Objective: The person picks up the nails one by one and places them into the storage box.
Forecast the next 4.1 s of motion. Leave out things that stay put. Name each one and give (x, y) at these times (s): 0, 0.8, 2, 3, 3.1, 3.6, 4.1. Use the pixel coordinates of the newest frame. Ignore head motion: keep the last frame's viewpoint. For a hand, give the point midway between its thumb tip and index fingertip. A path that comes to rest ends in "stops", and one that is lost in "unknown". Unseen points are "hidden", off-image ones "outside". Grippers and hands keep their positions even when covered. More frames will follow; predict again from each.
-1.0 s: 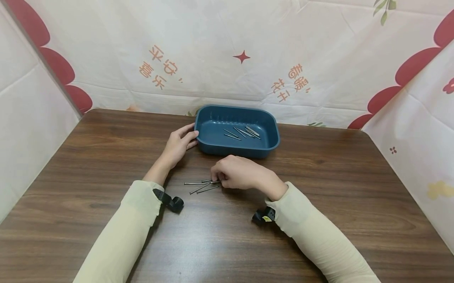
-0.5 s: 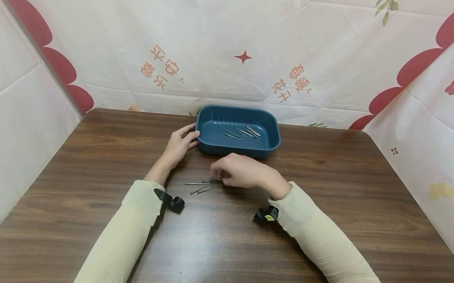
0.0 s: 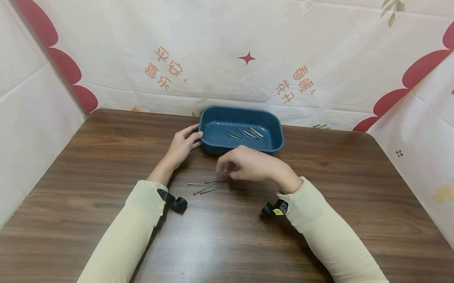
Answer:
metal nail: (224, 174) (236, 139) (234, 129) hidden hidden hidden hidden
right hand: (230, 174) (238, 140) (239, 126) (241, 124) (242, 123) (236, 135) (229, 155)

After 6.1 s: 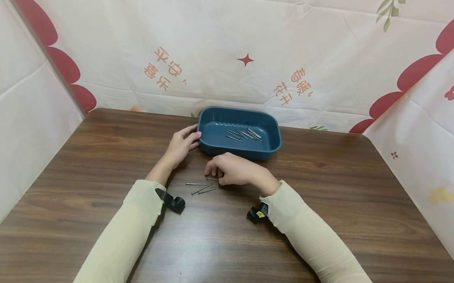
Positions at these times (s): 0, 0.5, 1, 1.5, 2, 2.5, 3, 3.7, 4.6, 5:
metal nail: (214, 178) (213, 177) (213, 177) (217, 173) (224, 159) (232, 138) (229, 131) (223, 132) (224, 132) (228, 135)
right hand: (221, 178) (221, 180) (222, 179) (224, 173) (231, 159) (238, 140) (236, 131) (229, 132) stops

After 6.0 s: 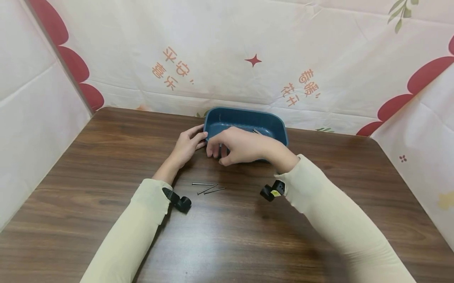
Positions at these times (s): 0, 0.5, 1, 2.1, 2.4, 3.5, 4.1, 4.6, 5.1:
metal nail: (215, 190) (215, 190) (215, 190) (212, 194) (212, 194) (214, 188) (213, 185) (219, 173) (228, 154)
right hand: (222, 159) (220, 183) (218, 190) (220, 193) (220, 194) (218, 188) (218, 185) (224, 173) (233, 156)

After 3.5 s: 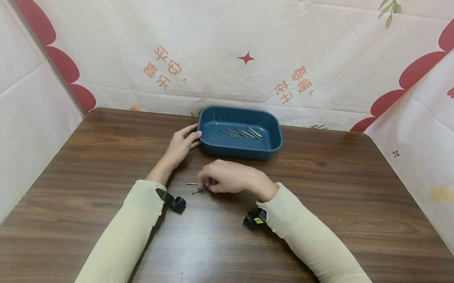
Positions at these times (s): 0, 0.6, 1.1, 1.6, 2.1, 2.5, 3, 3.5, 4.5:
metal nail: (209, 187) (207, 185) (213, 172) (221, 153) (227, 141) (225, 134) (225, 133) (224, 135) (225, 137)
right hand: (212, 188) (212, 184) (218, 173) (227, 155) (231, 140) (230, 134) (229, 132) (227, 132) (228, 128)

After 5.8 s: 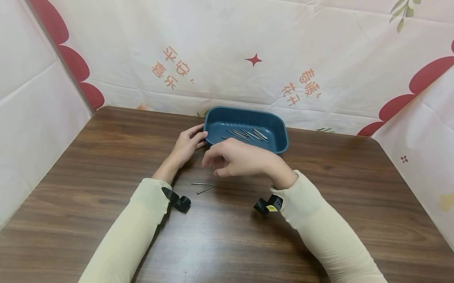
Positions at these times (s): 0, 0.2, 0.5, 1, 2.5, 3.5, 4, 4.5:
metal nail: (206, 189) (206, 189) (206, 189) (204, 190) (204, 191) (225, 146) (231, 130) (231, 129)
right hand: (217, 171) (214, 178) (211, 188) (209, 192) (213, 190) (230, 146) (236, 130) (236, 127)

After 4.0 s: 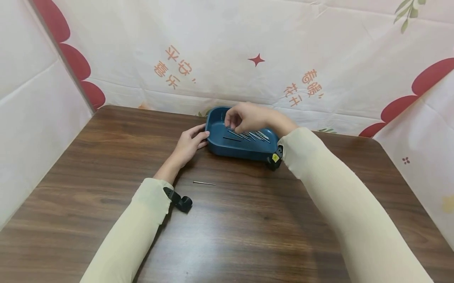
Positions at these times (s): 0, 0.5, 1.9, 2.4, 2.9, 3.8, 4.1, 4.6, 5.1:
right hand: (238, 130) (238, 127) (235, 126) (233, 142) (220, 166) (207, 182) stops

